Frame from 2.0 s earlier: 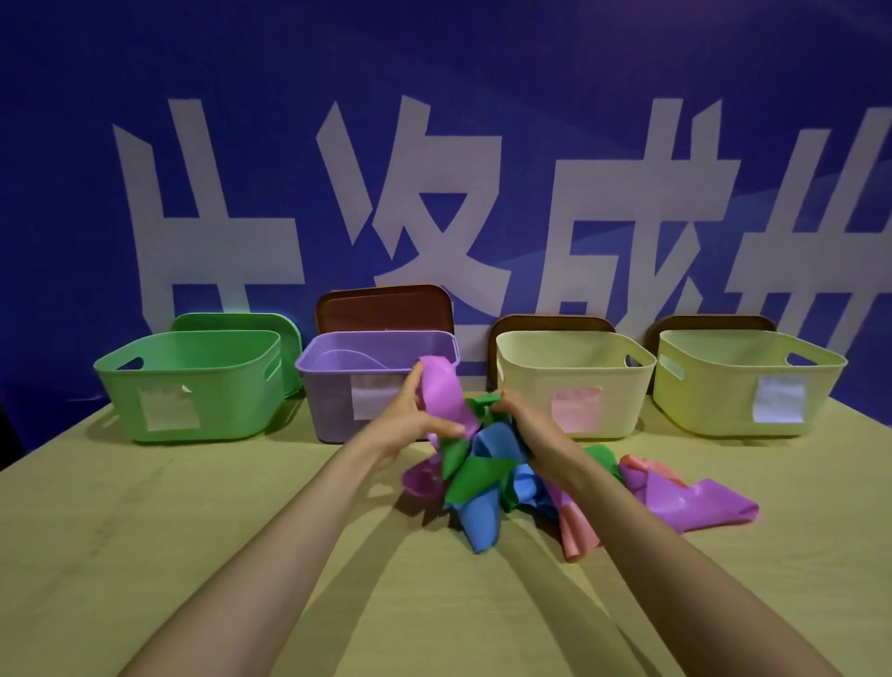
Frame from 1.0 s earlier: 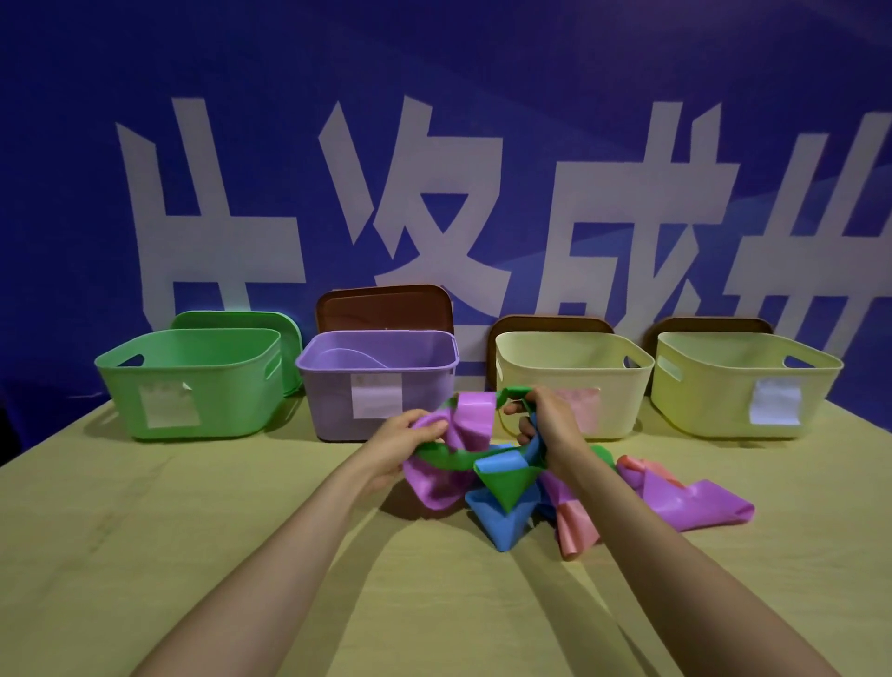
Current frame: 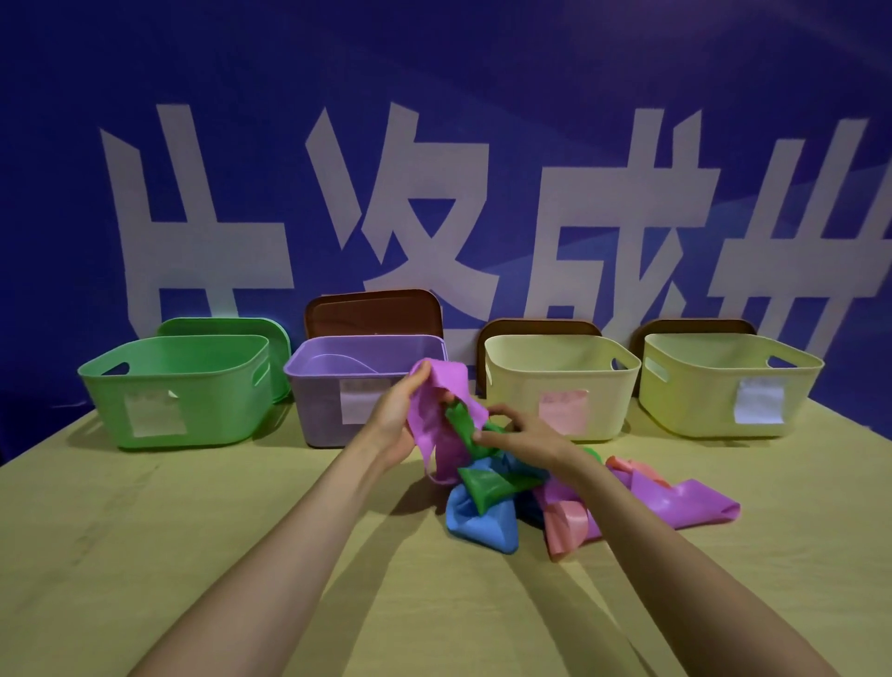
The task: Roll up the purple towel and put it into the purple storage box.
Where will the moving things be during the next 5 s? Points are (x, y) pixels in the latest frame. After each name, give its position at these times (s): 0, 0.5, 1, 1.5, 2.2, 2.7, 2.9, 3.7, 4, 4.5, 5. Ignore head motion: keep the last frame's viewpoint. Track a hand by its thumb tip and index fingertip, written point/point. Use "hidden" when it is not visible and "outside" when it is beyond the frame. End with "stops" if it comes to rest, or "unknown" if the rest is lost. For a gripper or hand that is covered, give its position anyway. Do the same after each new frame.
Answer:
purple band (towel): (440, 412) (436, 434) (448, 424) (456, 393) (456, 369) (471, 380) (453, 385) (451, 360) (480, 328) (487, 391) (471, 383)
green band (towel): (485, 468) (419, 496) stops
left hand: (429, 365)/(453, 376) (451, 392)/(439, 393) (426, 409)/(430, 417) (441, 351)/(422, 326) (442, 308)/(435, 282) (426, 457)/(434, 453) (392, 435)/(385, 444) (474, 305)/(479, 297) (482, 430)/(489, 420) (480, 337)/(478, 327) (467, 348)/(494, 332)
right hand: (474, 434)/(477, 419) (466, 404)/(464, 416) (477, 354)/(487, 367) (469, 284)/(463, 295) (458, 261)/(454, 259) (472, 290)/(469, 289) (484, 302)/(486, 303) (458, 213)/(455, 210) (495, 200)/(491, 197) (490, 258)/(477, 257) (474, 279)/(474, 273)

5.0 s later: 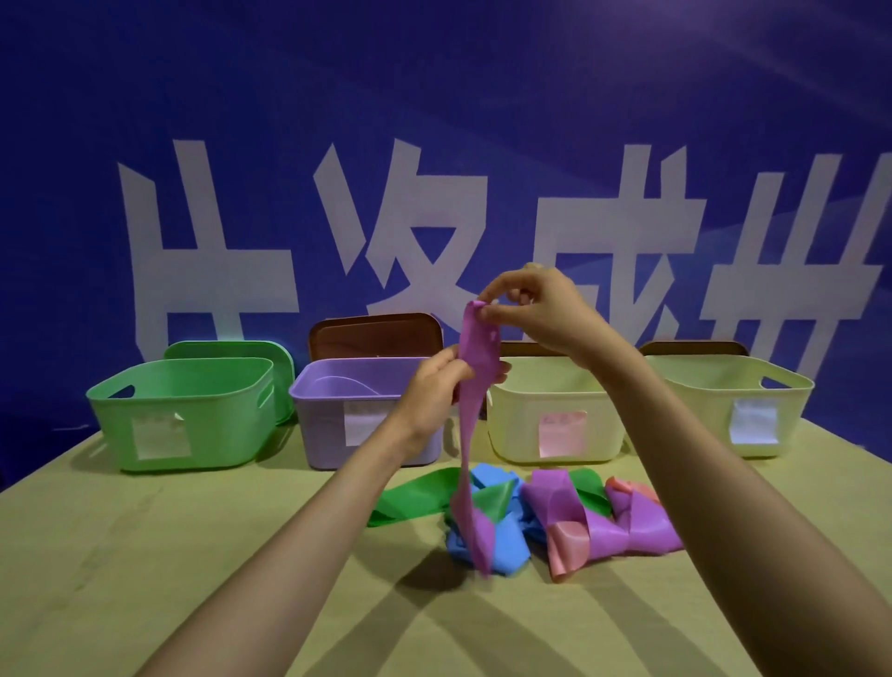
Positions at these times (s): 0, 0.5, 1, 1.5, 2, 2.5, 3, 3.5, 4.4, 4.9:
purple band (towel): (474, 405) (472, 385) (489, 599) (478, 604) (483, 599) stops
left hand: (470, 371)/(495, 356) (478, 410)/(483, 411) (497, 490)/(509, 502) (464, 474)/(465, 474) (461, 480)/(470, 478) (464, 475)/(472, 479) (462, 484)/(471, 481) (468, 496)/(472, 481) (465, 494)/(463, 486) (469, 500)/(472, 493)
right hand: (476, 306)/(476, 301) (483, 279)/(478, 271) (480, 414)/(472, 408) (475, 466)/(470, 457) (474, 478)/(461, 468) (474, 476)/(461, 469) (474, 481)/(467, 478) (476, 489)/(472, 480) stops

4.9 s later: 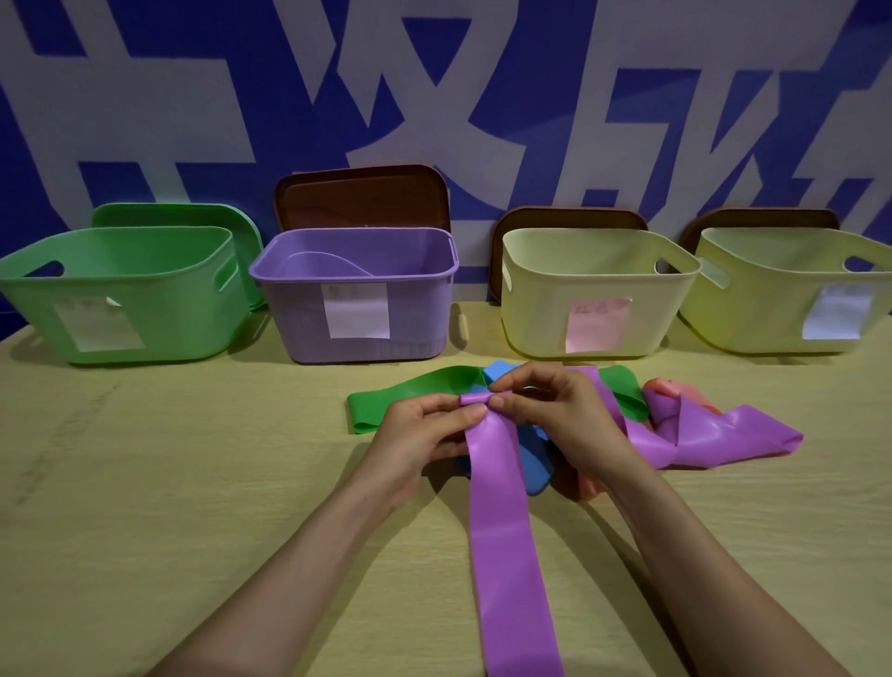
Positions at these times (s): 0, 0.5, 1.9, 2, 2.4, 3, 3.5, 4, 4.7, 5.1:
purple band (towel): (502, 523) (501, 528) (500, 523) (499, 523) (495, 516) (496, 511) (502, 502) (492, 492) (490, 488) (493, 473)
left hand: (484, 412)/(487, 402) (479, 410)/(480, 401) (476, 401)/(490, 403) (477, 404)/(488, 402) (489, 426)/(488, 421) (480, 397)/(490, 404) (490, 418)/(497, 413) (485, 418)/(484, 410) (478, 406)/(483, 399) (485, 420)/(483, 415)

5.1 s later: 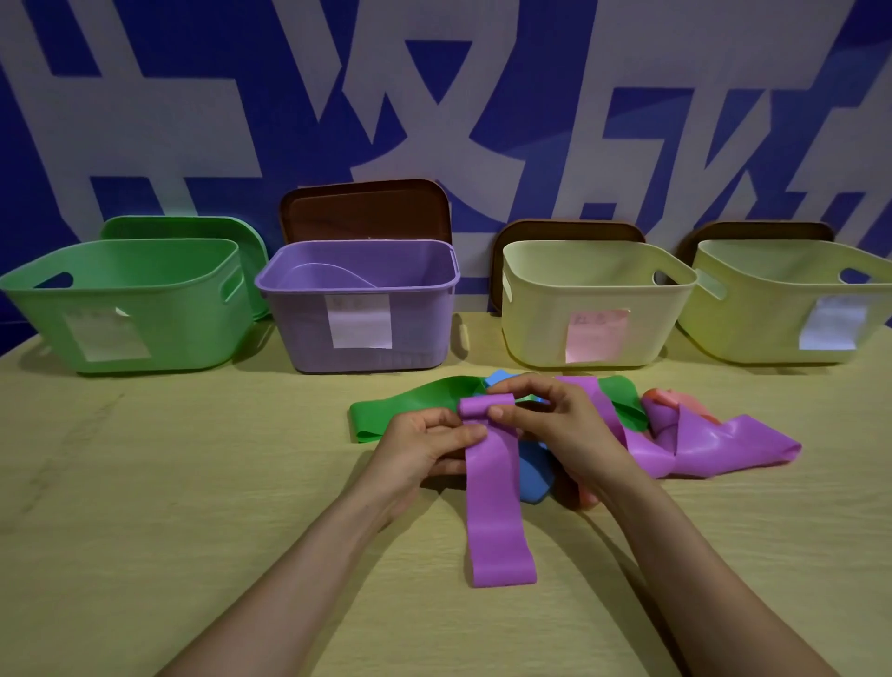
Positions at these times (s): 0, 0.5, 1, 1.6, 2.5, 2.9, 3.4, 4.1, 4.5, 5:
purple band (towel): (493, 482) (486, 476) (498, 464) (497, 461) (487, 449) (485, 447) (484, 435) (484, 423) (478, 409) (468, 398)
left hand: (486, 429)/(483, 425) (473, 408)/(484, 408) (485, 428)/(484, 412) (476, 407)/(479, 410) (481, 429)/(485, 410) (476, 411)/(477, 413) (485, 428)/(482, 409) (476, 415)/(477, 412) (479, 434)/(467, 407) (475, 422)/(448, 400)
right hand: (489, 411)/(486, 395) (488, 424)/(482, 391) (492, 400)/(485, 404) (485, 431)/(479, 401) (490, 421)/(485, 396) (486, 432)/(480, 399) (489, 410)/(481, 404) (486, 429)/(478, 395) (482, 419)/(482, 387) (467, 416)/(475, 391)

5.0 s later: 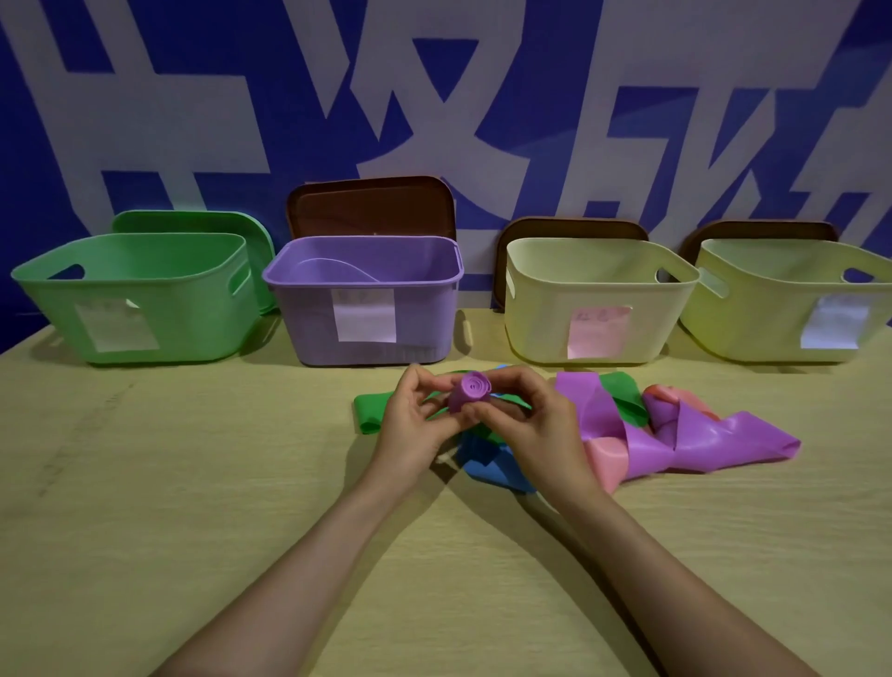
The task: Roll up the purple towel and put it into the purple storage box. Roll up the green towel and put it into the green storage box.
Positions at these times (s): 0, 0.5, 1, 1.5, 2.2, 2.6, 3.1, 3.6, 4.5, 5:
purple band (towel): (471, 389) (463, 346) (353, 165) (343, 292) (341, 309) (342, 303) (344, 303) (344, 303) hidden hidden
green band (towel): (383, 409) (383, 409) (383, 409) (383, 409) (383, 409) (383, 409) (383, 409) (383, 409) (447, 395) (463, 363)
blue band (towel): (495, 461) (495, 461) (495, 461) (495, 461) (495, 461) (495, 461) (495, 461) (495, 461) (494, 418) (523, 374)
bunch of purple and pink bands: (663, 431) (663, 431) (663, 431) (663, 431) (663, 431) (663, 431) (663, 431) (663, 431) (667, 372) (632, 469)
left hand: (477, 414)/(451, 392) (465, 375)/(451, 345) (338, 195)/(349, 190) (335, 253)/(337, 269) (339, 261)/(349, 282) (335, 258)/(340, 280) (346, 132)/(359, 156) (522, 204)/(533, 195) (465, 331)/(473, 328) (462, 262)/(468, 251)
right hand: (470, 408)/(478, 382) (473, 367)/(475, 331) (361, 174)/(372, 171) (347, 299)/(358, 296) (340, 309)/(356, 323) (338, 316)/(351, 310) (399, 139)/(401, 144) (608, 169)/(606, 160) (641, 266)/(623, 276) (500, 333)/(495, 326)

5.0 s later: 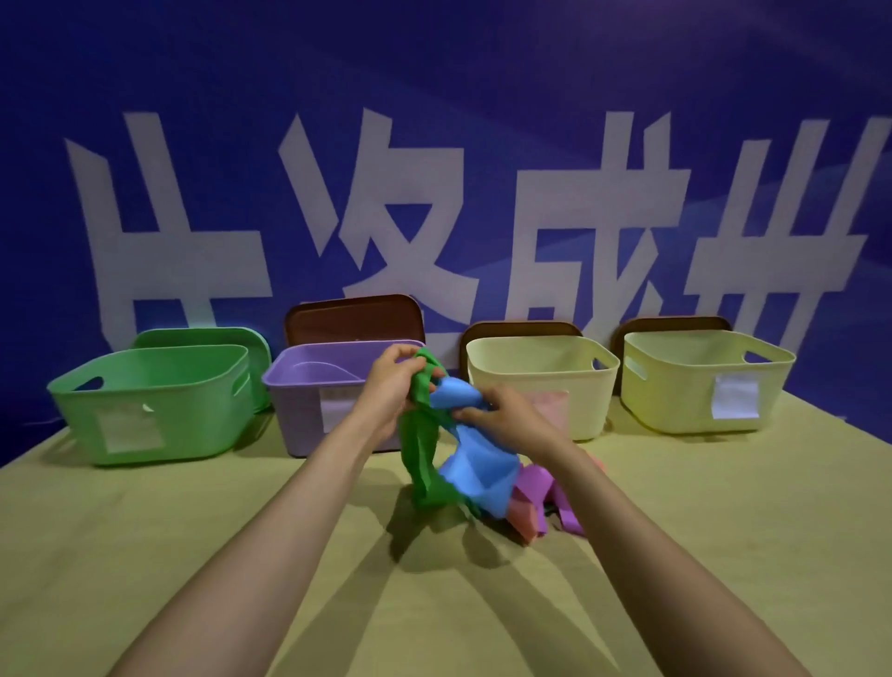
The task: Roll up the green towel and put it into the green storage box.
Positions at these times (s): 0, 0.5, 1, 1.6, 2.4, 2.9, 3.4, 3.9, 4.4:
green band (towel): (421, 440) (429, 453) (407, 451) (437, 435) (465, 402) (440, 478) (391, 380) (430, 423) (463, 384)
blue band (towel): (477, 449) (467, 423) (451, 459) (455, 504) (427, 493) (419, 445) (430, 489) (415, 516) (415, 516)
left hand: (421, 362)/(426, 353) (415, 426)/(424, 431) (408, 405)/(417, 407) (411, 438)/(427, 436) (378, 409)/(380, 417) (433, 342)/(432, 346) (409, 301)/(412, 296) (399, 379)/(411, 346) (366, 373)/(379, 362)
right hand: (453, 415)/(449, 411) (487, 377)/(470, 385) (447, 433)/(437, 419) (451, 411)/(434, 416) (487, 406)/(485, 398) (441, 433)/(429, 411) (484, 451)/(456, 470) (488, 323)/(478, 323) (520, 346)/(501, 345)

